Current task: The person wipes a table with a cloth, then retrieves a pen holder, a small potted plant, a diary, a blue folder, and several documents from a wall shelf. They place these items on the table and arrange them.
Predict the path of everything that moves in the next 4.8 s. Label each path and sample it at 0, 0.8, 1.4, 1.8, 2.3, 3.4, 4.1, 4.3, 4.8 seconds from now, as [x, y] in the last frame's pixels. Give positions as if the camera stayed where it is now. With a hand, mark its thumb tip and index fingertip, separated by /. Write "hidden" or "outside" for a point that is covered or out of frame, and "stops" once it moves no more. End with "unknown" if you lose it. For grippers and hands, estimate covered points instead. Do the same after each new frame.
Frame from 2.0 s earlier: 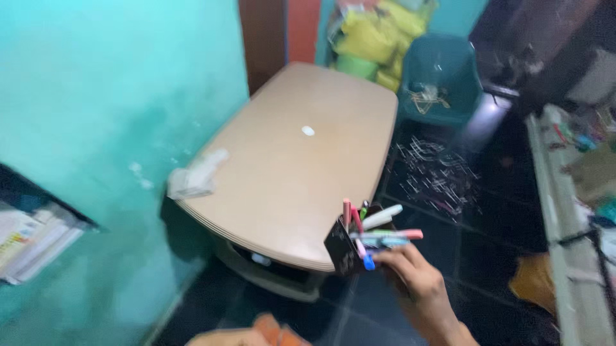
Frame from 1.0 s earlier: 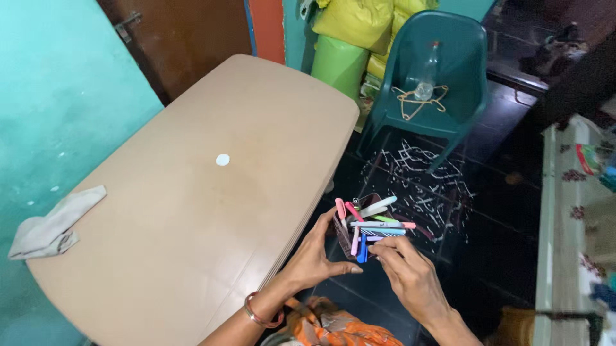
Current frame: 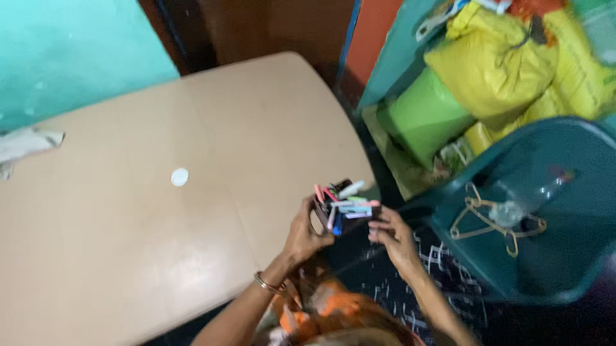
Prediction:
dark pen holder with pens: [338, 209] [341, 181] [310, 182] stops
left hand: [331, 237]/[317, 195] [337, 210]/[311, 175] [241, 300]/[199, 293] outside outside outside outside outside outside
right hand: [376, 232]/[377, 209] [383, 185]/[375, 171] [296, 179]/[290, 161] outside outside outside outside outside outside

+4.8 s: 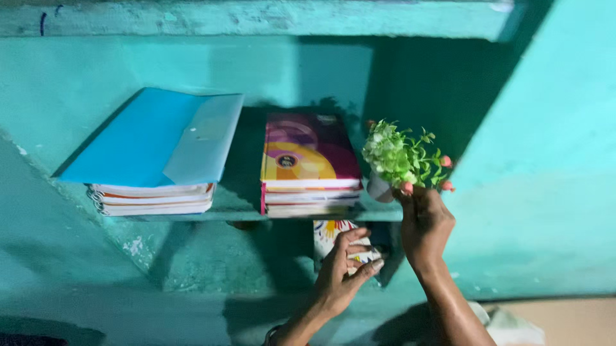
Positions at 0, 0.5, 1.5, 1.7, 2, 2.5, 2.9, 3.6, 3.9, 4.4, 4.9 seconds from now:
small potted plant: [399, 163] outside hidden hidden hidden hidden hidden outside outside outside outside
left hand: [378, 266]/[364, 232] outside unknown
right hand: [405, 194]/[408, 194] outside unknown

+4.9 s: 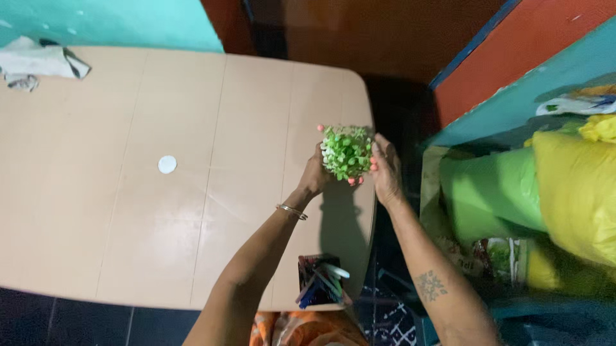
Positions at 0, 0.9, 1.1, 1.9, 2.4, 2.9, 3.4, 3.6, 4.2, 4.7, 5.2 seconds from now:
dark pen holder with pens: [321, 280] [337, 246] [345, 237] [344, 205] stops
small potted plant: [346, 154] [350, 128] stops
left hand: [337, 171]/[327, 141] [314, 214]/[329, 216] [321, 202]/[332, 203] [267, 223]/[288, 208] [25, 336]/[101, 285] outside outside outside outside outside outside
right hand: [376, 145]/[376, 135] [362, 225]/[351, 235] [368, 220]/[358, 224] [361, 216]/[375, 191] [146, 272]/[170, 238] outside outside outside outside outside outside

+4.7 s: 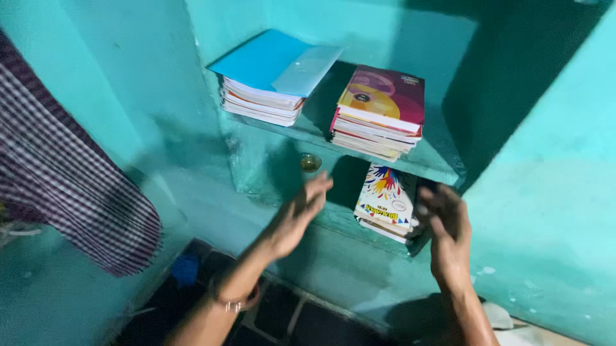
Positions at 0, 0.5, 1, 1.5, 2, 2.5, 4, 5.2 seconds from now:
magenta and yellow diary: [383, 96] [384, 98] [392, 110] [393, 117] [396, 203] outside hidden outside
left hand: [320, 196]/[327, 174] [333, 109]/[323, 99] [338, 131]/[331, 116] [355, 133]/[357, 131] [338, 244]/[346, 213] outside outside outside
right hand: [427, 210]/[440, 184] [397, 149]/[429, 118] [416, 159]/[441, 132] [442, 152]/[427, 159] [434, 244]/[427, 228] outside outside outside

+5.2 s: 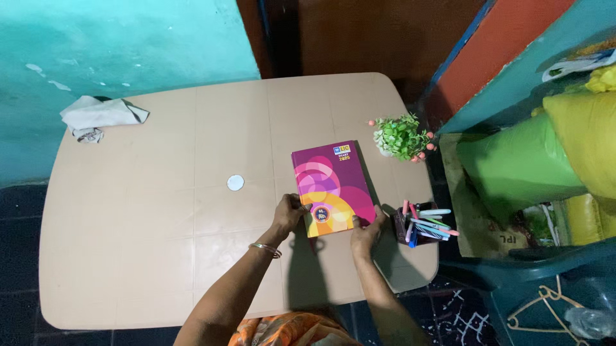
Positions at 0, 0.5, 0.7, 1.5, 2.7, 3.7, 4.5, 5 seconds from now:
magenta and yellow diary: [333, 188] [340, 187] [338, 187] [337, 194] [204, 266] hidden hidden hidden
left hand: [310, 204]/[300, 198] [314, 204]/[304, 198] [313, 204]/[304, 198] [300, 216]/[295, 200] outside/[26, 330] outside outside outside
right hand: [355, 215]/[377, 205] [355, 225]/[378, 209] [355, 225]/[378, 211] [340, 232]/[366, 209] [52, 337]/[60, 294] outside outside outside

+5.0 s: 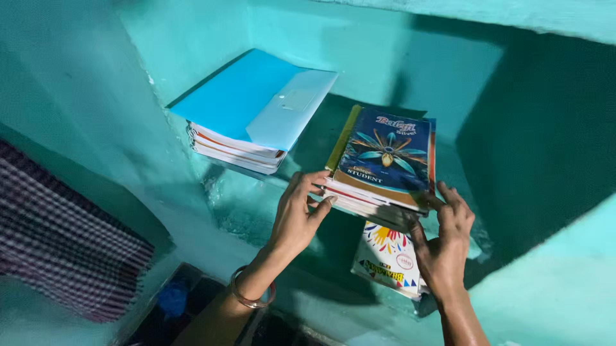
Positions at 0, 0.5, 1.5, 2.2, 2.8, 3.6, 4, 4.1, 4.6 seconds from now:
blue plastic folder: [258, 98] [258, 98] [258, 98] [258, 98] [258, 98] [249, 128] [274, 195] [290, 215] outside
left hand: [333, 200]/[327, 175] [329, 189]/[337, 175] [342, 200]/[342, 189] [340, 194]/[338, 186] [243, 173]/[245, 165] [180, 165]/[214, 165] [218, 195]/[239, 206] [234, 220]/[254, 223] outside
right hand: [411, 225]/[426, 197] [412, 216]/[416, 196] [424, 219]/[426, 209] [417, 217]/[418, 207] [341, 227]/[347, 209] [316, 181]/[311, 170] [343, 308]/[345, 294] outside/[363, 332] outside

